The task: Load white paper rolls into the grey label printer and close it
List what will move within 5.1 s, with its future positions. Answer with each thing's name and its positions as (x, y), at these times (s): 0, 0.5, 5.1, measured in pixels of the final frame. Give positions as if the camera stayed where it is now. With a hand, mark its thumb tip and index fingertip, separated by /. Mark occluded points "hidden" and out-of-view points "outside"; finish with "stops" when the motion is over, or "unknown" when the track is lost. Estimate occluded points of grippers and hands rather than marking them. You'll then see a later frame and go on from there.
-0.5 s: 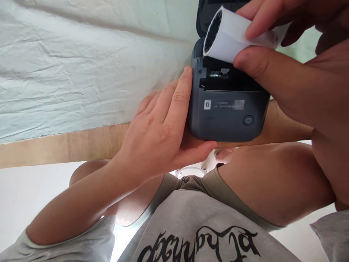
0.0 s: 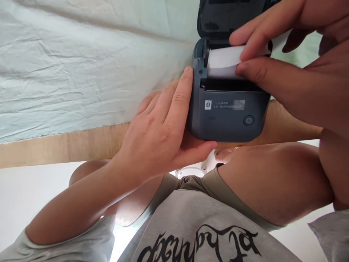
grey label printer: (230, 95) (229, 95) (233, 87)
left hand: (213, 147)/(192, 71) (214, 144)/(190, 70) (202, 137)/(213, 79)

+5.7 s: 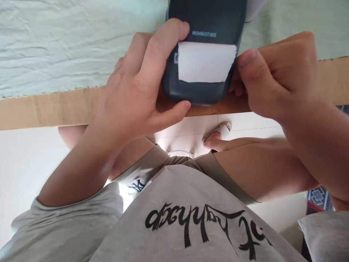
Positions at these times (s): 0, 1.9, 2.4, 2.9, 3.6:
grey label printer: (204, 49) (203, 56) (202, 56) (203, 54) (202, 50)
left hand: (182, 109)/(187, 30) (176, 106)/(189, 34) (175, 105)/(192, 35) (173, 107)/(185, 30) (180, 105)/(176, 20)

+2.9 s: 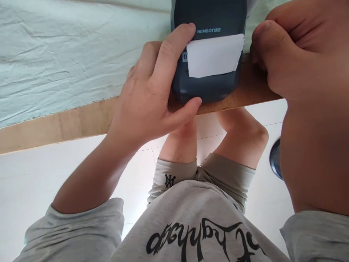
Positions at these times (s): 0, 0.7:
left hand: (182, 105)/(189, 29) (190, 103)/(178, 24)
right hand: (248, 29)/(259, 57) (256, 34)/(257, 64)

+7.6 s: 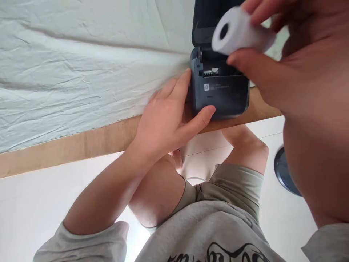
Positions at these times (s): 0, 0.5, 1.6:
white paper roll: (243, 33) (229, 43) (224, 74)
left hand: (207, 107)/(198, 75) (209, 108)/(198, 74) (206, 125)/(215, 89)
right hand: (227, 55)/(235, 21) (218, 54)/(214, 44) unknown

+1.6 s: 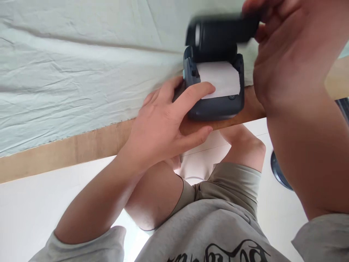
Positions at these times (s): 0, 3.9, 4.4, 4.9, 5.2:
grey label printer: (214, 80) (213, 83) (215, 73) (211, 79) (210, 80)
left hand: (201, 127)/(209, 90) (190, 120)/(198, 84) (194, 122)/(202, 77) (212, 122)/(183, 69) (209, 123)/(184, 65)

